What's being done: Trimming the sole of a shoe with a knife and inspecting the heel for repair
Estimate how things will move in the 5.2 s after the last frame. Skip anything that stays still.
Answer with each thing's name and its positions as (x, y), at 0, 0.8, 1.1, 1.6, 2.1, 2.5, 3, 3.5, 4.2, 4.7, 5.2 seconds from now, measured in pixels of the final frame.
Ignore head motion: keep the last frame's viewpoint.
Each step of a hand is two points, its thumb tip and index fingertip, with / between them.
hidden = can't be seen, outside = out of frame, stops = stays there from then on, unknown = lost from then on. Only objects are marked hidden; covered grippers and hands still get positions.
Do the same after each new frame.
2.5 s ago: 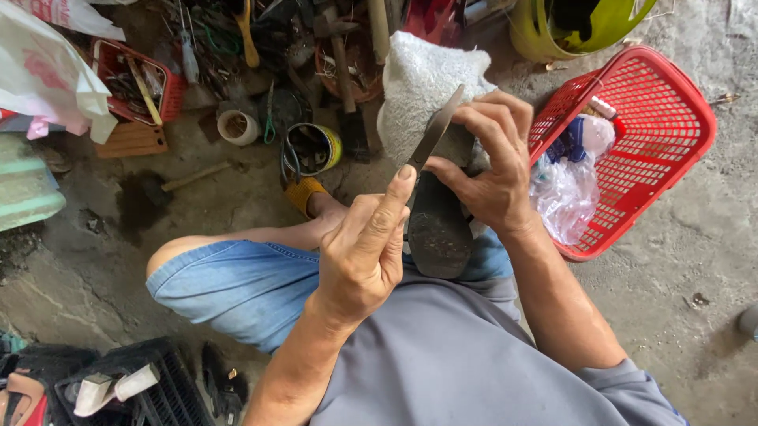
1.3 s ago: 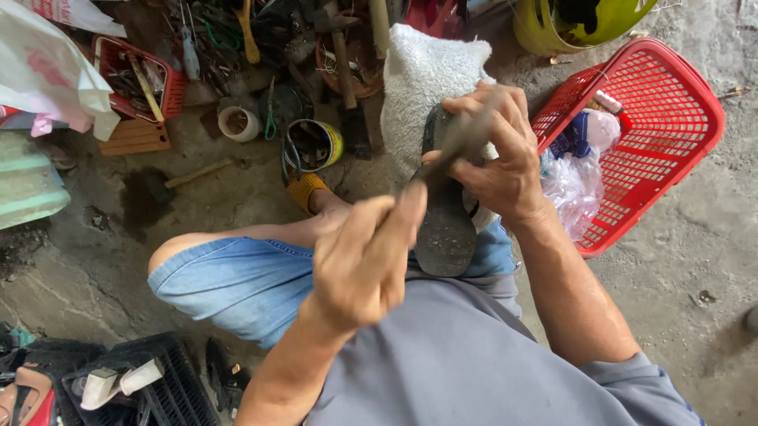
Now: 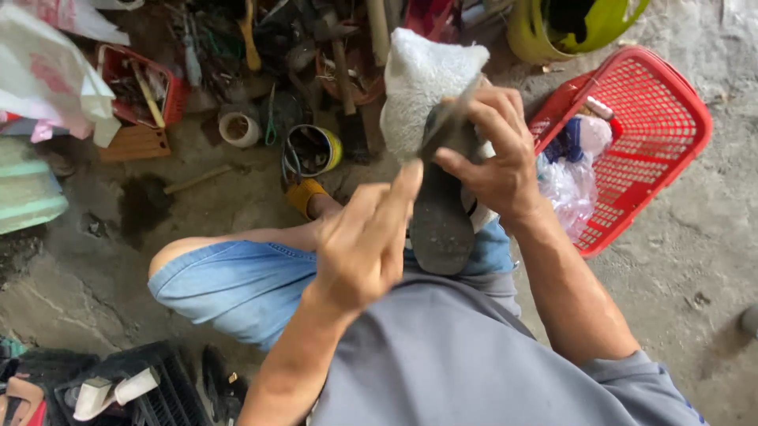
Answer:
black block-heeled sandal: (445, 189) (446, 185) (452, 187) (451, 186) (450, 187) (457, 187) (469, 179) (480, 166) (486, 175) (489, 173) (500, 174)
red-handled metal cobbler's pliers: (429, 147) (424, 142) (435, 175) (429, 135) (418, 149) (422, 151) (435, 153) (449, 136) (454, 162) (456, 130) (417, 154)
left hand: (400, 207)/(420, 168) (405, 199)/(415, 158) (407, 226)/(418, 200) (403, 186)/(415, 156) (393, 213)/(400, 178) (403, 209)/(404, 174) (419, 192)/(422, 157) (435, 172)/(447, 137) (437, 206)/(454, 176) (448, 161)/(461, 129) (402, 195)/(405, 207)
right hand: (430, 149)/(454, 106) (428, 152)/(466, 101) (433, 146)/(463, 103) (433, 155)/(467, 102) (432, 157)/(463, 104) (448, 158)/(471, 105) (464, 172)/(488, 105) (466, 134)/(509, 81) (485, 140)/(499, 93) (477, 142)/(505, 81) (490, 142)/(511, 83)

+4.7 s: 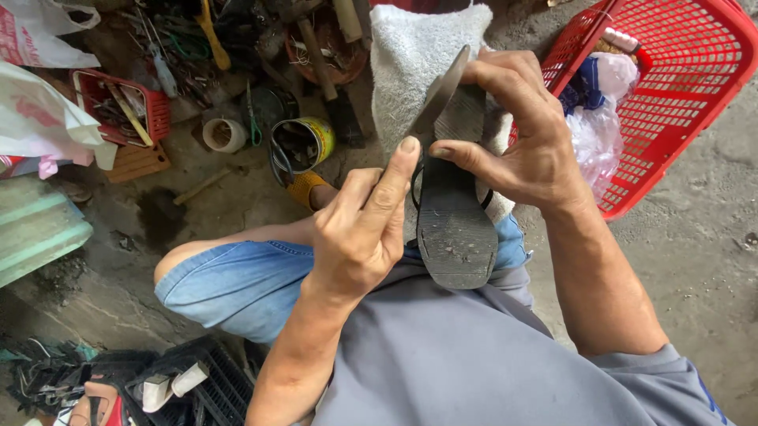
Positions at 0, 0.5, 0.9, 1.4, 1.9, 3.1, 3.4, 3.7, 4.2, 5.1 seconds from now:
black block-heeled sandal: (454, 186) (467, 185) (468, 180) (440, 185) (437, 186) (400, 176) (393, 176) (386, 172) (383, 164) (389, 164)
red-handled metal cobbler's pliers: (426, 121) (381, 158) (342, 141) (404, 144) (408, 140) (279, 146) (292, 132) (295, 140) stops
left hand: (403, 181)/(407, 148) (345, 241)/(358, 244) (339, 214)/(324, 179) (379, 211)/(378, 174) (382, 194)/(389, 160) (290, 164)/(285, 163) (322, 163)/(295, 156) (243, 158)/(248, 151) (234, 149)/(226, 157) (237, 150)/(234, 151)
right hand: (435, 151)/(459, 72) (449, 150)/(467, 72) (456, 156)/(467, 82) (420, 159)/(450, 85) (415, 162)/(444, 93) (415, 154)/(450, 100) (410, 151)/(438, 95) (401, 155)/(432, 95) (390, 150)/(421, 89) (398, 153)/(431, 91)

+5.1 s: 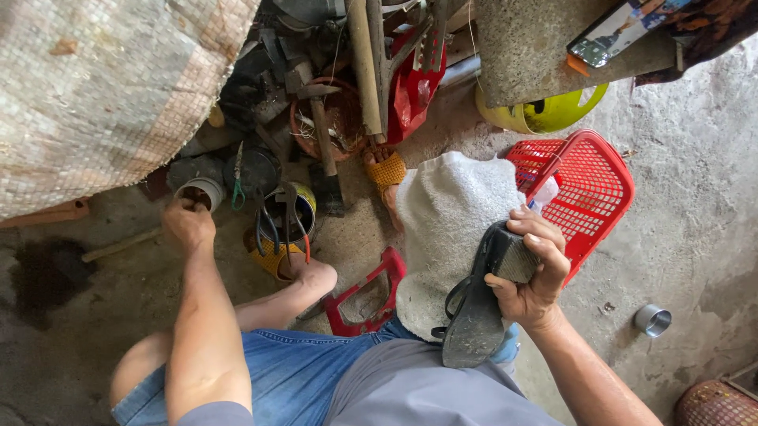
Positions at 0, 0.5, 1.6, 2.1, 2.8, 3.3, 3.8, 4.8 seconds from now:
black block-heeled sandal: (487, 293) (481, 290) (536, 343) (536, 343) (489, 299) (468, 324) (488, 300) (484, 296)
small metal nail: hidden hidden (531, 385) (548, 395) (528, 313) (529, 307) (556, 279) (523, 269)
left hand: (203, 209)/(199, 210) (191, 201)/(191, 202) (520, 391)/(525, 385) (547, 407)/(554, 405) (509, 335)/(471, 274) (461, 328)/(451, 271) (481, 314)/(465, 261) (469, 312)/(458, 256)
right hand: (486, 281)/(529, 241) (486, 281)/(530, 239) (543, 369)/(548, 346) (552, 392)/(548, 380) (541, 311)/(549, 301) (541, 309)/(546, 297) (557, 276)/(565, 275) (530, 264)/(532, 260)

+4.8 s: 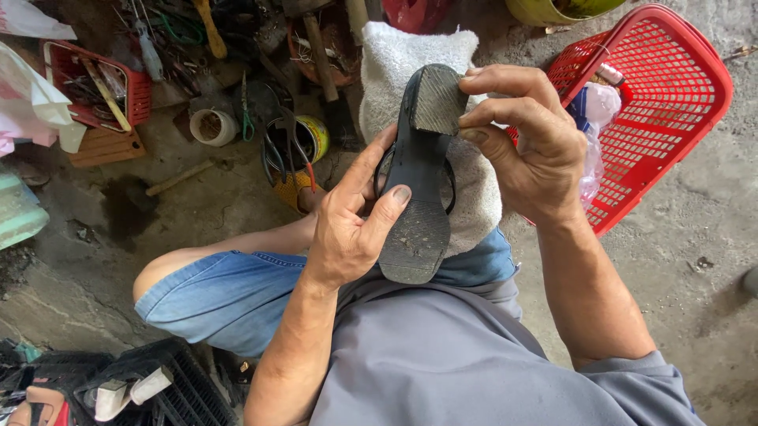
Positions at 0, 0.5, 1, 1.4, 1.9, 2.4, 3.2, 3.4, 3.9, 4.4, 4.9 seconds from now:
black block-heeled sandal: (420, 174) (421, 173) (415, 166) (408, 175) (400, 182) (407, 193) (407, 183) (410, 183) (397, 199) (407, 87) (465, 102)
red-handled metal cobbler's pliers: (290, 136) (290, 136) (290, 136) (297, 128) (258, 138) (379, 227) (433, 206) (389, 251) (307, 243) (288, 132) (419, 139)
small metal nail: (456, 131) (449, 141) hidden hidden hidden hidden hidden hidden hidden hidden (486, 177)
left hand: (401, 192)/(392, 129) (402, 190)/(395, 130) (276, 150)/(259, 138) (313, 157)/(298, 163) (271, 151)/(270, 157) (365, 281)/(352, 245) (410, 247)/(418, 214) (374, 300)/(362, 260) (333, 269)/(284, 244) (358, 181)/(296, 136) (457, 233)/(399, 143)
right hand: (466, 124)/(467, 119) (460, 135)/(458, 133) (461, 141)/(465, 137) (440, 159)/(447, 157) (430, 162)/(434, 153) (435, 168)/(430, 161) (437, 158)/(436, 159) (439, 157)/(443, 151) (451, 177)/(454, 171) (457, 178)/(466, 170) (490, 180)/(496, 176)

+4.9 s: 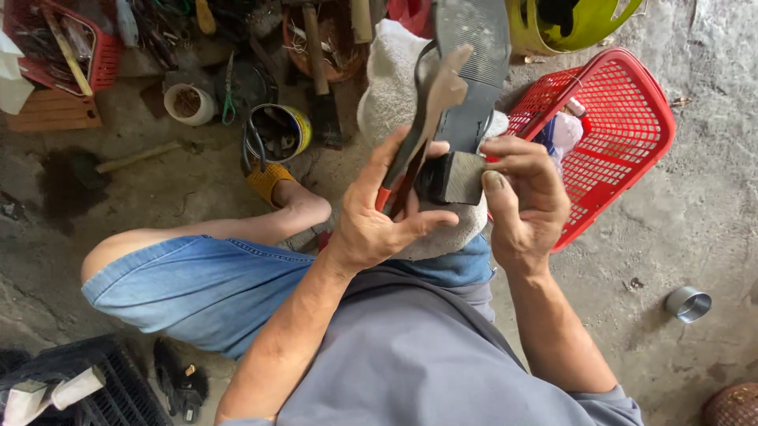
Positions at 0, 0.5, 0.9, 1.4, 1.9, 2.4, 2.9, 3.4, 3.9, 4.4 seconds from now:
black block-heeled sandal: (470, 95) (468, 97) (467, 94) (466, 93) (465, 93) (466, 94) (464, 95) (460, 87) (455, 97) (460, 83)
red-handled metal cobbler's pliers: (425, 124) (434, 135) (437, 135) (439, 134) (438, 134) (436, 136) (438, 135) (403, 197) (429, 236) (410, 228)
small metal nail: (482, 168) (479, 175) (471, 169) (465, 164) (452, 168) (453, 167) (452, 168) hidden hidden hidden
left hand: (451, 220)/(406, 125) (451, 210)/(421, 134) (453, 210)/(423, 132) (456, 207)/(425, 131) (456, 209)/(426, 133) (454, 207)/(426, 133) (454, 208)/(426, 134) (381, 248)/(384, 198) (384, 300)/(406, 261) (380, 285)/(389, 249)
right hand: (486, 171)/(491, 168) (482, 177)/(503, 170) (472, 170)/(479, 161) (465, 168)/(476, 159) (452, 171)/(464, 163) (453, 170)/(465, 161) (451, 170)/(462, 161) (437, 172)/(444, 165) (438, 163)/(432, 163) (443, 169)/(434, 161)

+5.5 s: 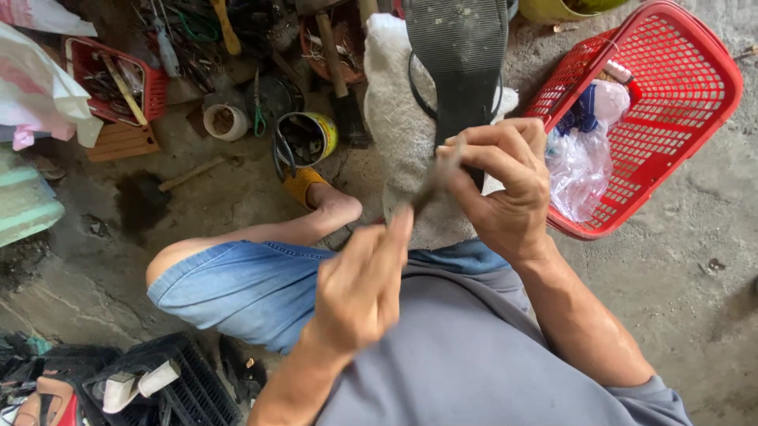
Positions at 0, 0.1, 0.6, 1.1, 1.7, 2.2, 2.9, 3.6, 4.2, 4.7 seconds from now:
black block-heeled sandal: (463, 73) (462, 77) (469, 74) (464, 85) (469, 83) (469, 83) (466, 81) (471, 75) (466, 85) (466, 89)
red-handled metal cobbler's pliers: (422, 199) (416, 257) (384, 202) (425, 196) (422, 208) (449, 284) (428, 189) (413, 209) (418, 233) (424, 184)
left hand: (394, 251)/(404, 215) (386, 277)/(391, 273) (373, 257)/(375, 218) (401, 248)/(415, 218) (400, 262)/(412, 230) (405, 297)/(416, 298) (399, 243)/(405, 214) (385, 262)/(392, 236) (386, 295)/(395, 261) (398, 240)/(403, 211)
right hand: (442, 155)/(441, 156) (441, 154)/(438, 154) (448, 176)/(479, 120) (421, 190)/(451, 136) (428, 189)/(458, 139) (421, 192)/(455, 141) (429, 194)/(459, 154) (433, 196)/(452, 158) (446, 173)/(451, 139) (422, 194)/(459, 145)

